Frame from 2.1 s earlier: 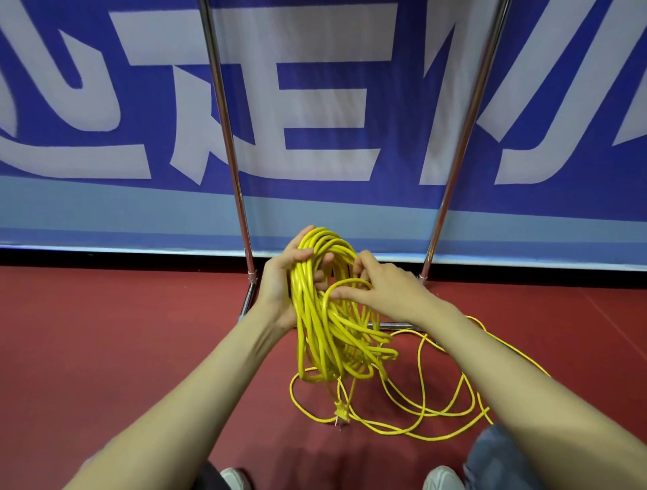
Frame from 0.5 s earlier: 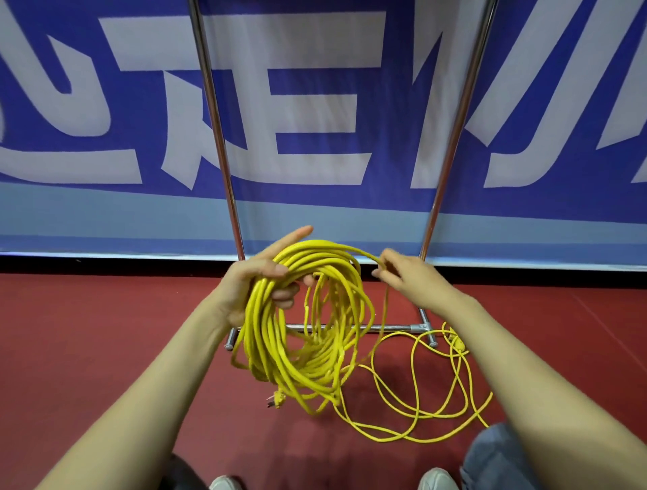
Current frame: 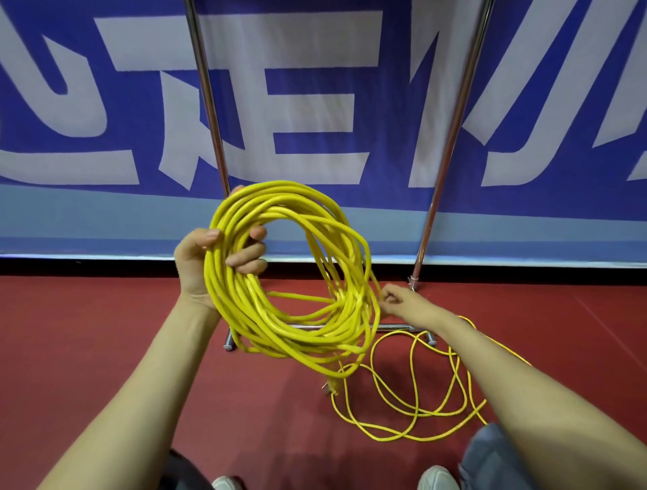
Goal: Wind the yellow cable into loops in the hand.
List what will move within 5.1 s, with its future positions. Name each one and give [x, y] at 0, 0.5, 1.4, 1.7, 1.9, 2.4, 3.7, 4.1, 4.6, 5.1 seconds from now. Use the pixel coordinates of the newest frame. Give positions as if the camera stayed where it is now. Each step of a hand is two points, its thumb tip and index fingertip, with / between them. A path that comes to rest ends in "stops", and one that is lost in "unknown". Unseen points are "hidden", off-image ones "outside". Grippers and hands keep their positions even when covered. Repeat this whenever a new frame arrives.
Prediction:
yellow extension cable: [293, 275] [275, 246] [287, 284] [291, 288] [289, 292] [313, 310] [325, 330] [316, 329] [296, 261] [273, 245]
right hand: [378, 307]/[387, 307] [365, 303]/[369, 311] [342, 321]/[330, 312] [326, 317]/[344, 280] [325, 314]/[329, 295] [318, 305]/[337, 283] [373, 286]/[380, 280] [388, 272]/[394, 271] [390, 311]/[402, 316] [373, 322]/[367, 316]

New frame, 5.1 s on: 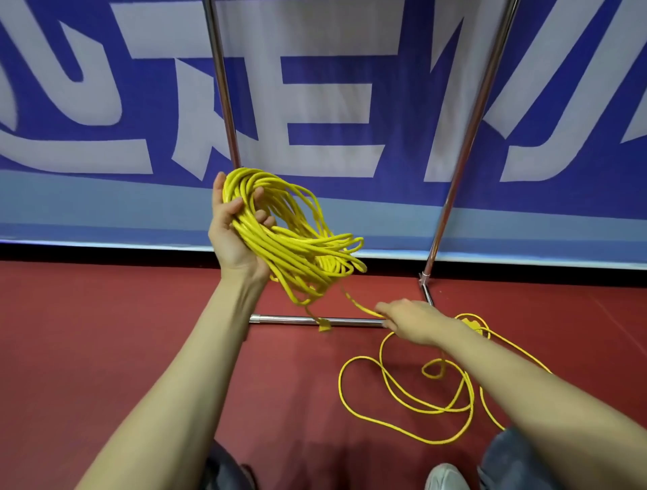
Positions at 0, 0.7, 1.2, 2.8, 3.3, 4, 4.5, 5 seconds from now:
yellow extension cable: [288, 237] [307, 275] [330, 303] [333, 325] [302, 263] [282, 259] [293, 274] [308, 292]
left hand: [248, 199]/[231, 175] [286, 224]/[276, 201] [333, 243]/[333, 219] [325, 290]/[356, 234] unknown
right hand: [386, 318]/[380, 311] [338, 288]/[370, 266] [336, 288]/[363, 258] [386, 264]/[393, 265] [391, 299]/[399, 305] [347, 313]/[333, 307] [355, 320]/[336, 315] [333, 315]/[356, 291]

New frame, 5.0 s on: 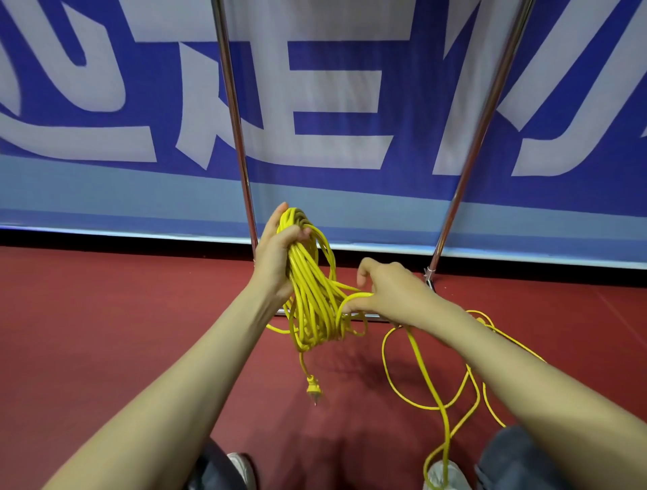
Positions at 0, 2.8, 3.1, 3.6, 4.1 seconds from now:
yellow extension cable: [311, 285] [296, 238] [300, 258] [308, 277] [328, 294]
left hand: [306, 237]/[292, 204] [253, 201]/[246, 182] [269, 218]/[257, 192] [293, 226]/[283, 203] [316, 242]/[317, 211]
right hand: [337, 309]/[360, 285] [387, 313]/[376, 302] [362, 302]/[338, 296] [345, 299]/[348, 277] [343, 308]/[376, 284]

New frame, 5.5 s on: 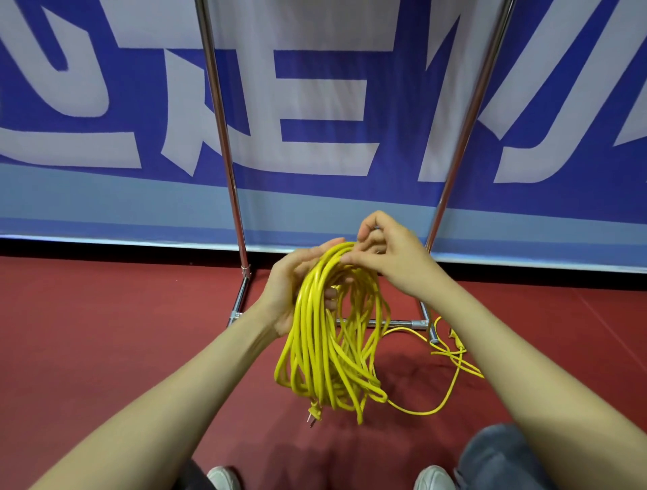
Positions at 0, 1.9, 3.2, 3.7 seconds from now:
yellow extension cable: [330, 328] [288, 252] [326, 318] [324, 325]
left hand: [330, 252]/[350, 245] [259, 213]/[240, 185] [325, 253]/[325, 244] [334, 264]/[335, 245]
right hand: [338, 260]/[361, 242] [356, 323]/[343, 311] [338, 304]/[354, 277] [339, 293]/[348, 277]

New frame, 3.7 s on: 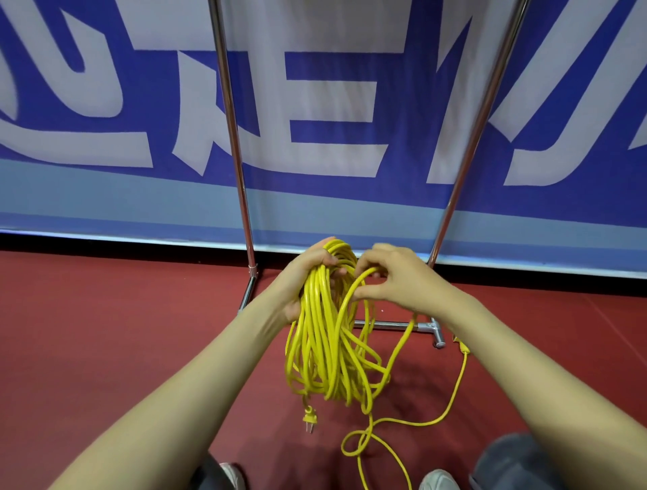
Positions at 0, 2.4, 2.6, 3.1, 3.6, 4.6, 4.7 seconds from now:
yellow extension cable: [332, 325] [315, 222] [299, 229] [307, 277] [323, 305] [335, 327] [335, 324]
left hand: [342, 264]/[343, 245] [267, 189]/[274, 173] [261, 199]/[266, 187] [307, 230]/[289, 223] [338, 260]/[327, 248] [355, 291]/[365, 267] [350, 291]/[361, 264]
right hand: [347, 293]/[356, 277] [392, 324]/[399, 320] [388, 330]/[387, 320] [355, 292]/[345, 281] [357, 292]/[350, 285] [364, 252]/[384, 244] [378, 263]/[390, 256]

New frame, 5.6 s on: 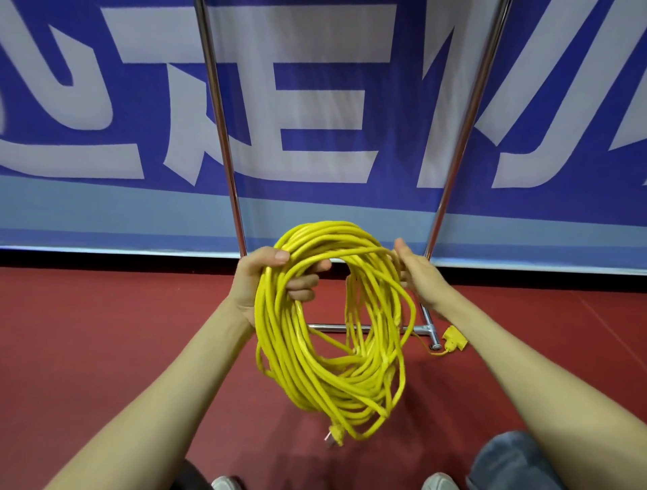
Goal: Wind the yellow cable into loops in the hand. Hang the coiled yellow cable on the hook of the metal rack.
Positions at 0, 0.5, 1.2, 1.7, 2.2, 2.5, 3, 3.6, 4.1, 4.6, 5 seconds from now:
yellow extension cable: [332, 325] [337, 326] [346, 328] [352, 335] [372, 368] [369, 372] [314, 355] [312, 280] [322, 246] [323, 232] [326, 238]

